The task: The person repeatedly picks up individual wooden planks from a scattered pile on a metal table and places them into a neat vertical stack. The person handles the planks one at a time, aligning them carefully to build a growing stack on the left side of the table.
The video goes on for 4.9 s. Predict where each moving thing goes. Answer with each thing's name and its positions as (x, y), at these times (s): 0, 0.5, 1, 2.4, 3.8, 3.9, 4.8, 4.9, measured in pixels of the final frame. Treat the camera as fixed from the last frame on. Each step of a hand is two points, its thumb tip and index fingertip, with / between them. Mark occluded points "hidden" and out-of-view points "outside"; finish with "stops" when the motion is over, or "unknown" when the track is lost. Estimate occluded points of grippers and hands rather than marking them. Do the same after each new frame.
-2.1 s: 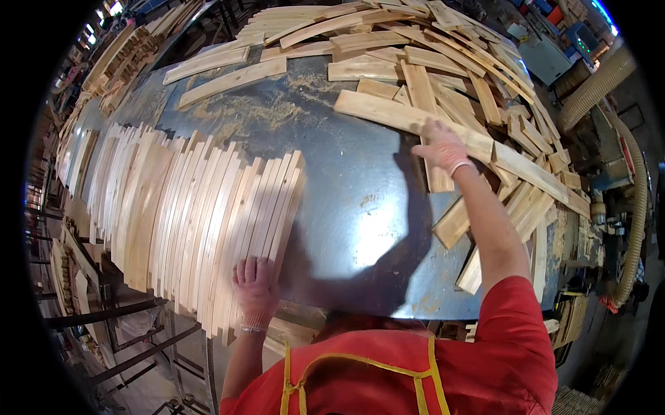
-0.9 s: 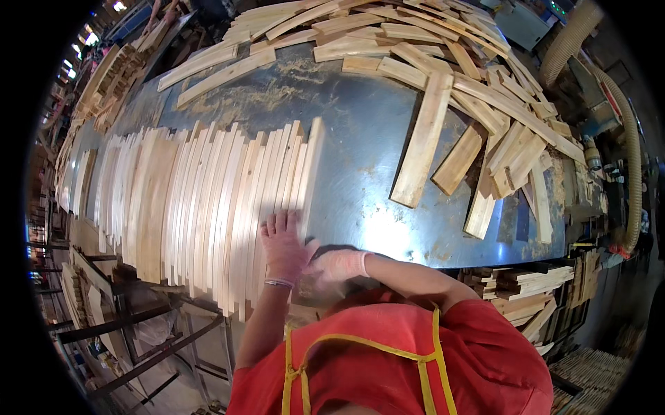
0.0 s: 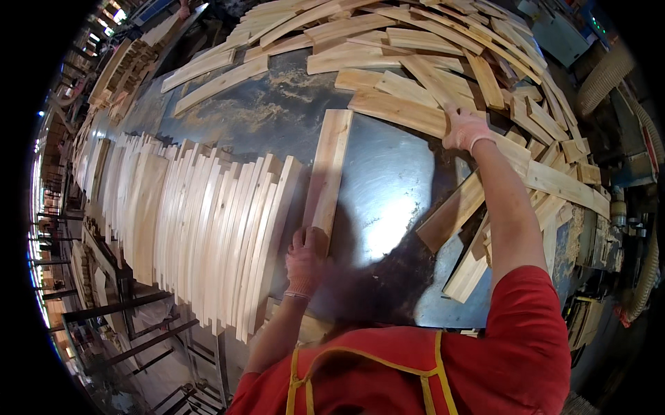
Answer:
wide wooden plank: (327, 178) (290, 230) (275, 232) hidden hidden hidden hidden hidden
long wooden plank: (442, 126) (359, 229) (285, 233) hidden hidden hidden hidden hidden
bundle of wooden planks: hidden hidden (495, 210) (308, 251) (291, 269) (291, 269) (319, 242) (303, 252)
pale wooden plank: hidden hidden hidden hidden (281, 178) (261, 196) (185, 240) (185, 240)
left hand: (328, 259)/(311, 228) (306, 296)/(302, 266) (278, 293)/(264, 272) (304, 321)/(289, 306) (308, 266)/(280, 234) (283, 263)/(269, 238) (286, 291)/(282, 268) (295, 292)/(285, 264)
right hand: (446, 144)/(449, 108) (350, 238)/(374, 208) (370, 258)/(359, 215) (322, 305)/(333, 265) (302, 222)/(311, 187) (297, 226)/(306, 189) (346, 235)/(367, 216) (344, 235)/(363, 220)

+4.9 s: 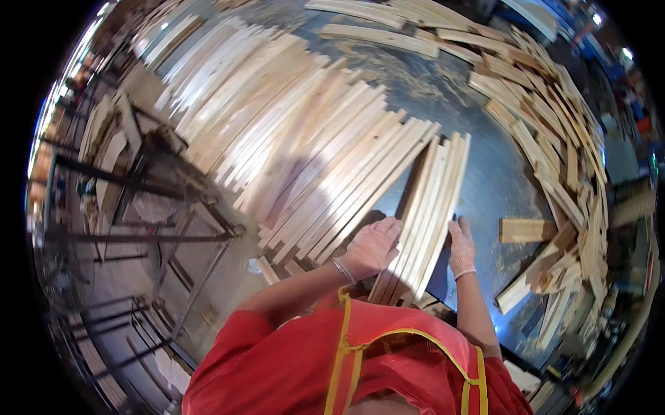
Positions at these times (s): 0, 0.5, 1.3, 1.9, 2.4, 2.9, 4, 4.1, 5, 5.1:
bundle of wooden planks: (428, 218) (442, 203) (413, 215) (407, 192) (308, 106) stops
knotted wooden plank: hidden hidden (423, 226) (422, 203) (417, 194) (241, 90) stops
tan wooden plank: (526, 230) (526, 230) (526, 230) (526, 230) (526, 230) (526, 230) (526, 230) (508, 186) (360, 196) (357, 192)
wooden plank: hidden hidden hidden hidden hidden hidden (558, 193) (558, 193) (466, 153) (459, 145)
left hand: (398, 251)/(397, 222) (453, 210)/(425, 178) (366, 234)/(370, 221) (388, 258)/(392, 233) (394, 241)/(402, 215) (385, 204)/(389, 201) (295, 143)/(301, 123) (304, 151)/(311, 125) (292, 210)/(287, 210) (279, 214)/(275, 214)
right hand: (452, 221)/(459, 218) (455, 204)/(454, 195) (419, 252)/(426, 230) (412, 235)/(407, 215) (439, 209)/(438, 204) (408, 196)/(406, 206) (461, 161)/(464, 140) (495, 187)/(498, 159) (483, 175)/(493, 156) (486, 172)/(489, 147)

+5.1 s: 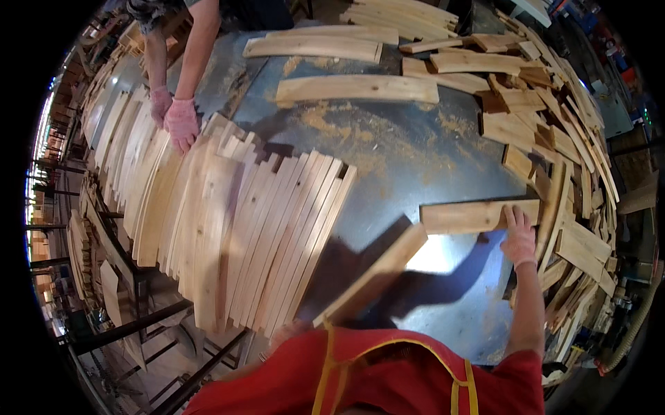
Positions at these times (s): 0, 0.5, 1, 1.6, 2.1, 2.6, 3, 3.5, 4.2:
tan wooden plank: (374, 275) (328, 242) (334, 229) hidden hidden hidden hidden hidden hidden
wooden plank: (479, 216) (425, 205) (347, 224) (347, 224) (347, 224) (347, 224) hidden hidden hidden
long knotted wooden plank: (357, 88) (357, 88) (359, 87) (325, 41) (361, 58) (382, 239) (359, 272) (338, 256) hidden
long pale wooden plank: (313, 48) (313, 48) (313, 48) (313, 48) (375, 63) (396, 243) (373, 274) (347, 256) hidden
pair of tan wooden planks: (551, 218) (551, 218) (551, 218) (551, 218) (551, 218) (527, 241) (419, 282) (379, 315) (379, 315)
broad wooden planks: hidden hidden hidden hidden (569, 257) (569, 257) (569, 257) (569, 257) (485, 232)
left hand: (309, 332)/(303, 329) (299, 312)/(285, 291) (332, 112)/(334, 87) (304, 50)/(312, 28) (329, 77)/(339, 44) (370, 271)/(372, 253) (367, 295)/(353, 277) (341, 304)/(332, 280) (339, 303)/(336, 289)
right hand: (507, 237)/(509, 208) (422, 215)/(425, 200) (389, 230)/(397, 214) (423, 231)/(434, 218) (426, 224)/(436, 208) (483, 260)/(514, 242) (370, 300)/(380, 271) (444, 284)/(451, 257) (491, 253)/(478, 226)

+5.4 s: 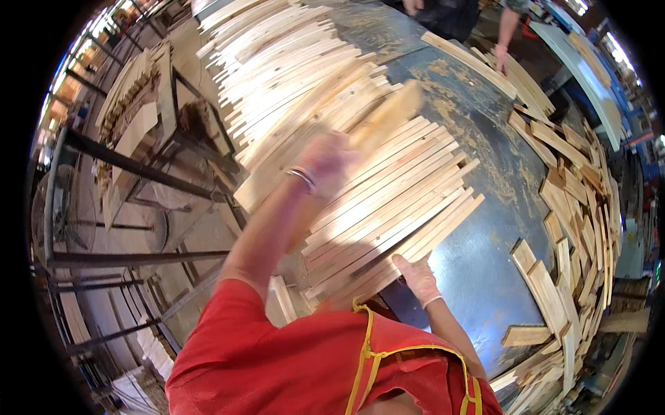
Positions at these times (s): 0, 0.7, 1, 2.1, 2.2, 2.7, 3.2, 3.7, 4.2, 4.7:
broad wooden planks: (416, 247) (397, 229) (397, 229) (397, 229) (397, 229) hidden hidden hidden hidden hidden
yellowish wooden plank: (353, 156) (368, 162) (347, 177) stops
pair of wooden planks: (540, 285) (540, 285) (536, 282) (453, 279) (439, 256) (422, 253) (422, 253) hidden hidden hidden
light wooden plank: hidden (586, 326) (586, 326) (586, 326) (586, 326) (510, 298) (518, 281) (458, 271) (429, 261) hidden
pale wooden planks: hidden hidden hidden (557, 316) (557, 316) (557, 316) (546, 284) (460, 270) (433, 267) hidden
brown wooden plank: (527, 336) (527, 336) (527, 336) (527, 336) (527, 336) (527, 336) (527, 336) (527, 336) (528, 340) (458, 344)
pale knotted plank: hidden hidden hidden hidden hidden hidden hidden hidden (561, 322) (549, 284)
left hand: (355, 155)/(347, 155) (340, 196)/(333, 157) (416, 269)/(431, 230) (398, 331)/(407, 302) (388, 323)/(397, 291) (430, 333)/(438, 299) (443, 317)/(437, 291) (399, 324)/(407, 299) (410, 324)/(425, 299) (432, 346)/(443, 321)
right hand: (397, 256)/(422, 245) (495, 271)/(514, 253) (515, 287)/(530, 262) (421, 289)/(429, 277) (402, 279)/(416, 266) (460, 312)/(473, 292) (541, 304)/(552, 279) (431, 284)/(433, 270) (505, 339)/(510, 325) (545, 284)/(551, 269)

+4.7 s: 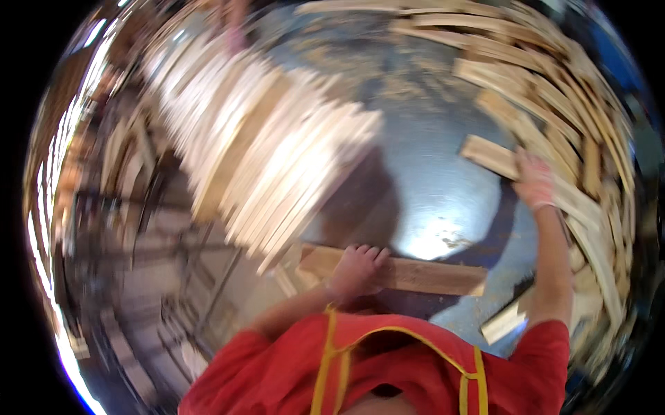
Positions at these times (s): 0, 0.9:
brown wooden plank: (393, 273) (317, 212)
pale knotted plank: (525, 176) (332, 208)
left hand: (380, 284)/(384, 252) (251, 231)/(261, 234)
right hand: (519, 178)/(518, 156) (362, 186)/(386, 173)

